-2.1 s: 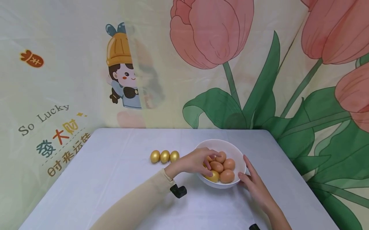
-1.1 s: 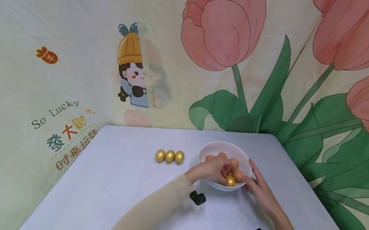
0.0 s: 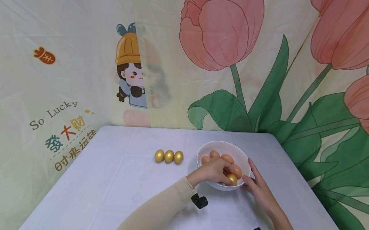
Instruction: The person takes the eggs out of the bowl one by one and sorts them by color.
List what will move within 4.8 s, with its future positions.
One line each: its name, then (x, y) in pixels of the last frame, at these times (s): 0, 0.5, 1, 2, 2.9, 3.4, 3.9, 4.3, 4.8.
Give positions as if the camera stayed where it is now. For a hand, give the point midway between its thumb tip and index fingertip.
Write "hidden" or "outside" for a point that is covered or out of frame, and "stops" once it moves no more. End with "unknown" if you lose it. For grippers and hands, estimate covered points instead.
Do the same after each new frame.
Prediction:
golden egg: (231, 180) (231, 172) (227, 164) (199, 147) (167, 144) (153, 147) (150, 151) (149, 153) (150, 155)
left hand: (233, 181) (233, 173) (228, 165) (199, 148) (165, 145) (152, 148) (148, 151) (148, 154) (148, 157)

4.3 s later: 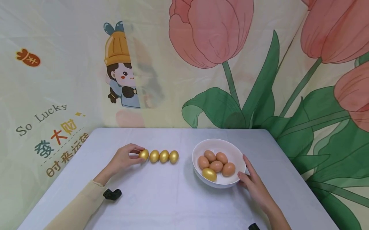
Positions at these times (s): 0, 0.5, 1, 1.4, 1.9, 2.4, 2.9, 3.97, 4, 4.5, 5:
golden egg: (209, 174) (209, 174) (209, 174) (209, 174) (209, 174) (209, 174) (209, 174) (221, 178) (221, 178) stops
left hand: (142, 156) (143, 158) (143, 157) (142, 156) (151, 147) (187, 151) (212, 161) (223, 172) (223, 172) (226, 178) (227, 179)

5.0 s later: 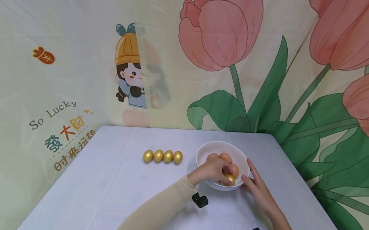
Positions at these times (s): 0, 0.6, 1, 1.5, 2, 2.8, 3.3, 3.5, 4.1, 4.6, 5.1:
golden egg: (228, 180) (230, 175) (230, 170) (227, 164) (215, 157) (183, 150) (160, 146) (152, 147) (139, 150) (137, 155) (138, 155)
left hand: (230, 181) (233, 177) (232, 172) (229, 166) (216, 158) (182, 151) (158, 148) (149, 149) (136, 152) (135, 157) (136, 158)

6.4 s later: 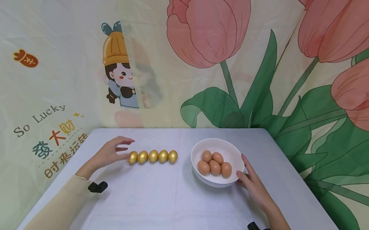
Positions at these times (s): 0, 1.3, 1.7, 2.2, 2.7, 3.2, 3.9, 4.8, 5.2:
brown egg: (226, 169) (226, 169) (226, 169) (226, 169) (226, 169) (230, 169) (229, 164) (213, 150) (196, 148)
left hand: (131, 150) (197, 149) (217, 157) (227, 164) (227, 166) (230, 168) (231, 164) (212, 150) (197, 148)

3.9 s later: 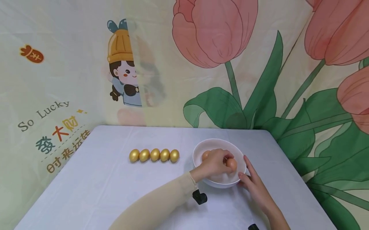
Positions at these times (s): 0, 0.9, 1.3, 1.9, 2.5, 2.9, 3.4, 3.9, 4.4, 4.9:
brown egg: (231, 165) (215, 150) (199, 148) (181, 153) (172, 164) (171, 167) stops
left hand: (233, 165) (215, 151) (199, 148) (180, 154) (171, 165) (170, 169) (171, 169) (172, 168) (172, 168) (171, 163)

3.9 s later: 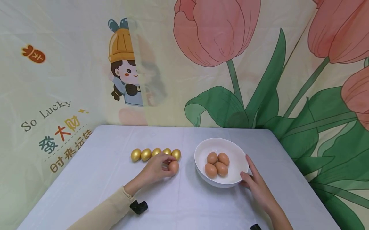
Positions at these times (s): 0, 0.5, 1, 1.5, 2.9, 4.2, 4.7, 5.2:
brown egg: (223, 159) (223, 159) (223, 159) (223, 159) (223, 159) (232, 169) (233, 167) (232, 160)
left hand: (173, 168) (173, 168) (172, 162) (185, 150) (226, 154) (233, 167) (234, 167) (234, 160)

